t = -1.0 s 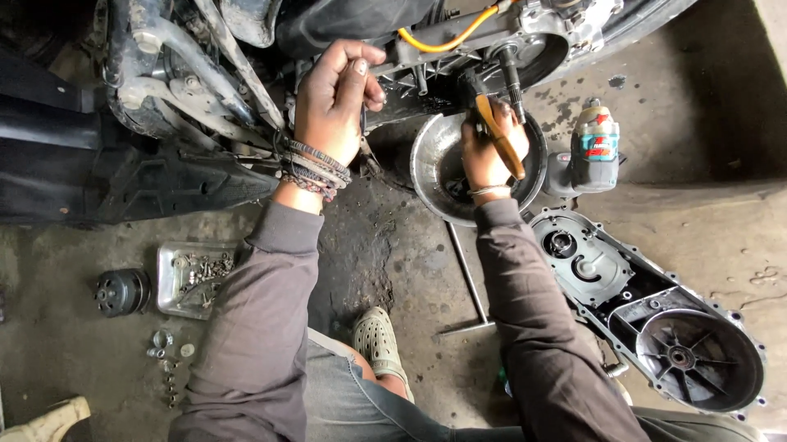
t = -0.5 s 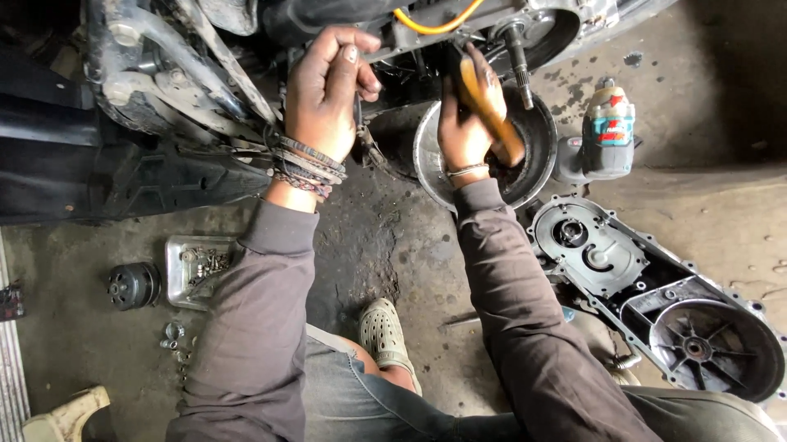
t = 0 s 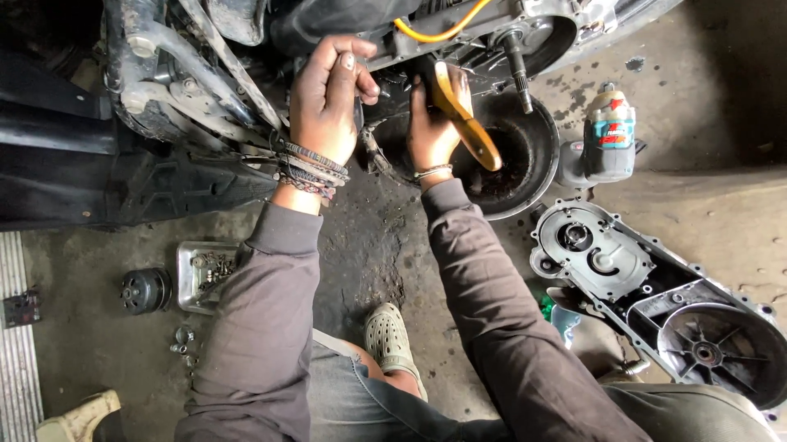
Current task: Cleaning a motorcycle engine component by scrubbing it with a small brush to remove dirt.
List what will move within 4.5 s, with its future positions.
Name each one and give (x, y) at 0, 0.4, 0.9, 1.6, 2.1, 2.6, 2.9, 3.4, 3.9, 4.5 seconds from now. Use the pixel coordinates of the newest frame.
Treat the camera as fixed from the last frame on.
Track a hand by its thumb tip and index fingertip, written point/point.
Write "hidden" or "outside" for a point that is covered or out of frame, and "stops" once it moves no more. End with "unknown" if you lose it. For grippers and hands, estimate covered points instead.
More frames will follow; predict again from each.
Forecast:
paintbrush with yellow-orange handle: (453, 108) (476, 106) (436, 119) (475, 80) (497, 89) (395, 132) (401, 121) (456, 125) (447, 120) (467, 122)
right hand: (420, 83)/(454, 68) (459, 76)/(457, 77) (407, 94)/(416, 79) (435, 68)/(455, 51) (454, 79)/(476, 65) (385, 134)/(400, 97) (395, 107)/(390, 84) (440, 106)/(432, 112) (437, 92)/(432, 95) (439, 103)/(469, 96)

